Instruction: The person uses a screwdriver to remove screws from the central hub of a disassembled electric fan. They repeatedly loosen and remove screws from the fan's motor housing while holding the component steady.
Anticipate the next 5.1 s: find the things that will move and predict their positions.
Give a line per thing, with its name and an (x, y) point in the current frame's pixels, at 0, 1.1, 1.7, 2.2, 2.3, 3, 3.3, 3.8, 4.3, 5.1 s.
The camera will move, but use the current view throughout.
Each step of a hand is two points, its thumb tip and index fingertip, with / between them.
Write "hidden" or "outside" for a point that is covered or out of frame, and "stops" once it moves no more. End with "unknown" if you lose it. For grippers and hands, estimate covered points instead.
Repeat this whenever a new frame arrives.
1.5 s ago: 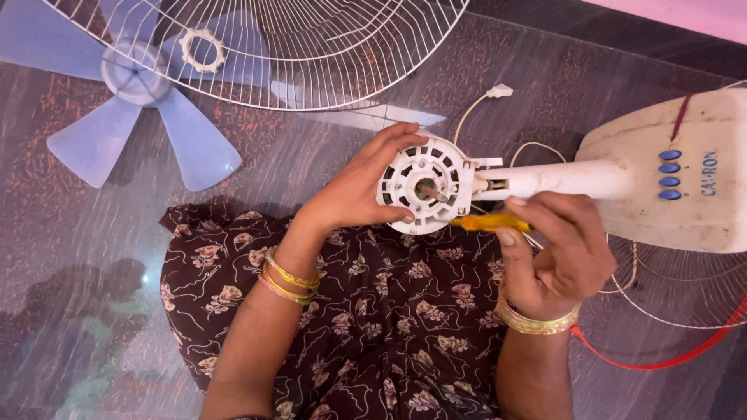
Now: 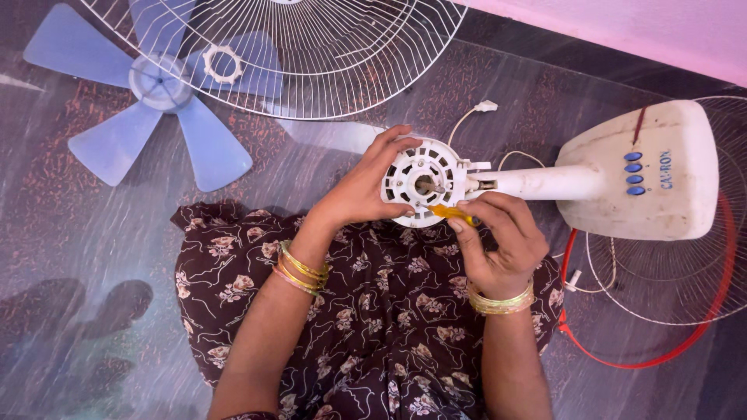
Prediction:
yellow-handled screwdriver: (449, 212) (444, 207) (446, 198) (445, 206) (445, 207) (448, 205) (443, 203) stops
right hand: (451, 217)/(467, 202) (451, 215)/(457, 198) (458, 205)/(461, 187) (456, 217)/(458, 199) (458, 220)/(456, 202) (454, 214)/(459, 200) (448, 212)/(451, 203) (447, 216)/(440, 201) (453, 224)/(434, 203) (455, 228)/(442, 210)

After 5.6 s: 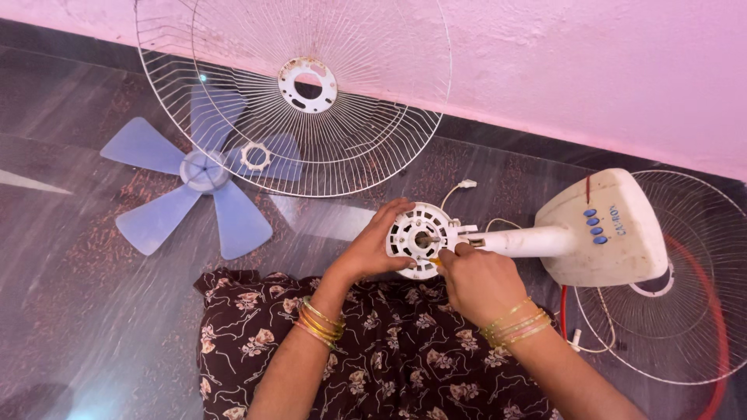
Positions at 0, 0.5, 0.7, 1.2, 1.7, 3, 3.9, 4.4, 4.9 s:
yellow-handled screwdriver: (437, 261) (435, 262) (435, 262) (439, 263) (437, 263) (425, 250) (422, 248) stops
right hand: (445, 272)/(446, 262) (452, 281)/(439, 261) (450, 282)/(438, 266) (448, 270)/(440, 260) (446, 273)/(442, 267) (441, 263)/(425, 245) (435, 265)/(423, 245) (435, 271)/(422, 252) (429, 264)/(422, 256)

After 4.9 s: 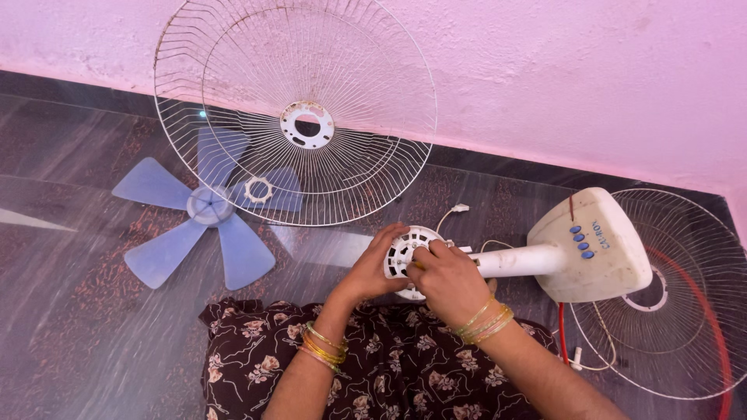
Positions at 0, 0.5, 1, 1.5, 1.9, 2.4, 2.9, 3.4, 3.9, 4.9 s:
right hand: (424, 283)/(417, 276) (429, 289)/(415, 273) (425, 278)/(405, 269) (425, 280)/(413, 262) (421, 281)/(409, 271) (417, 279)/(410, 274) (422, 281)/(411, 266) (417, 283)/(409, 275) (429, 269)/(412, 259) (433, 265)/(425, 241)

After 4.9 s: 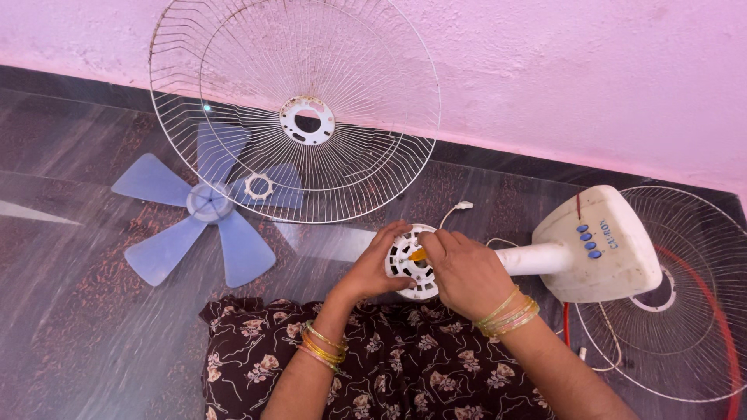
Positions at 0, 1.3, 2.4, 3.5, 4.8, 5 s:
right hand: (437, 266)/(429, 242) (416, 264)/(415, 246) (425, 268)/(429, 262) (430, 280)/(419, 268) (426, 272)/(426, 263) (419, 277)/(415, 274)

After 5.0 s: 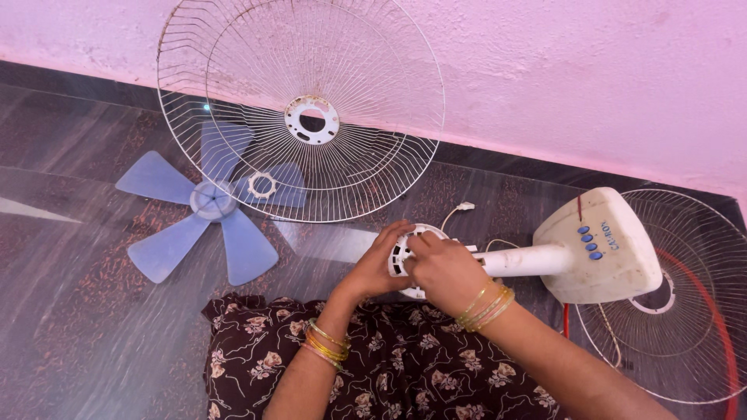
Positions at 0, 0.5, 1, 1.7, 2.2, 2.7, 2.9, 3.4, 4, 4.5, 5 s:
left hand: (415, 284)/(414, 225) (416, 286)/(415, 226) (417, 286)/(415, 226) (416, 287)/(416, 226) (416, 287)/(413, 226) (412, 266)/(414, 255) (411, 266)/(415, 256) (416, 280)/(415, 251) (414, 278)/(404, 254) (413, 273)/(407, 254) (411, 268)/(407, 259)
right hand: (421, 277)/(418, 273) (426, 273)/(427, 267) (424, 276)/(428, 267) (427, 274)/(426, 266) (425, 277)/(411, 269) (432, 272)/(402, 251) (433, 271)/(407, 253) (439, 270)/(426, 260) (436, 276)/(414, 257) (435, 278)/(409, 266) (432, 264)/(434, 251)

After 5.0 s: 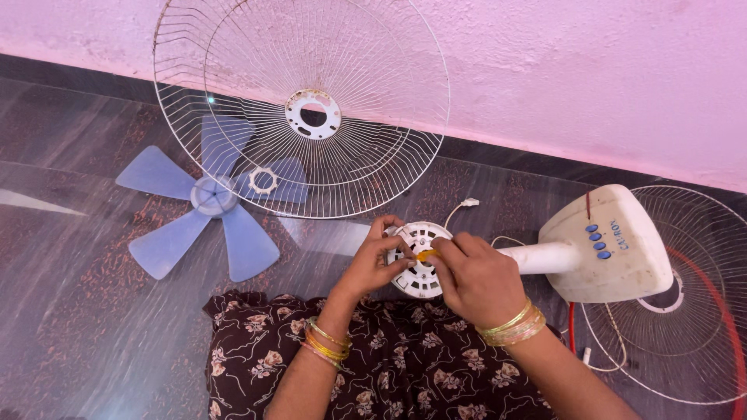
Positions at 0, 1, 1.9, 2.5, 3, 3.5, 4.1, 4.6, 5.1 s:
right hand: (434, 261)/(437, 248) (441, 278)/(426, 264) (440, 270)/(409, 247) (428, 265)/(429, 245) (439, 270)/(424, 255) (447, 273)/(416, 252) (435, 277)/(416, 247) (446, 278)/(426, 251) (449, 279)/(431, 250)

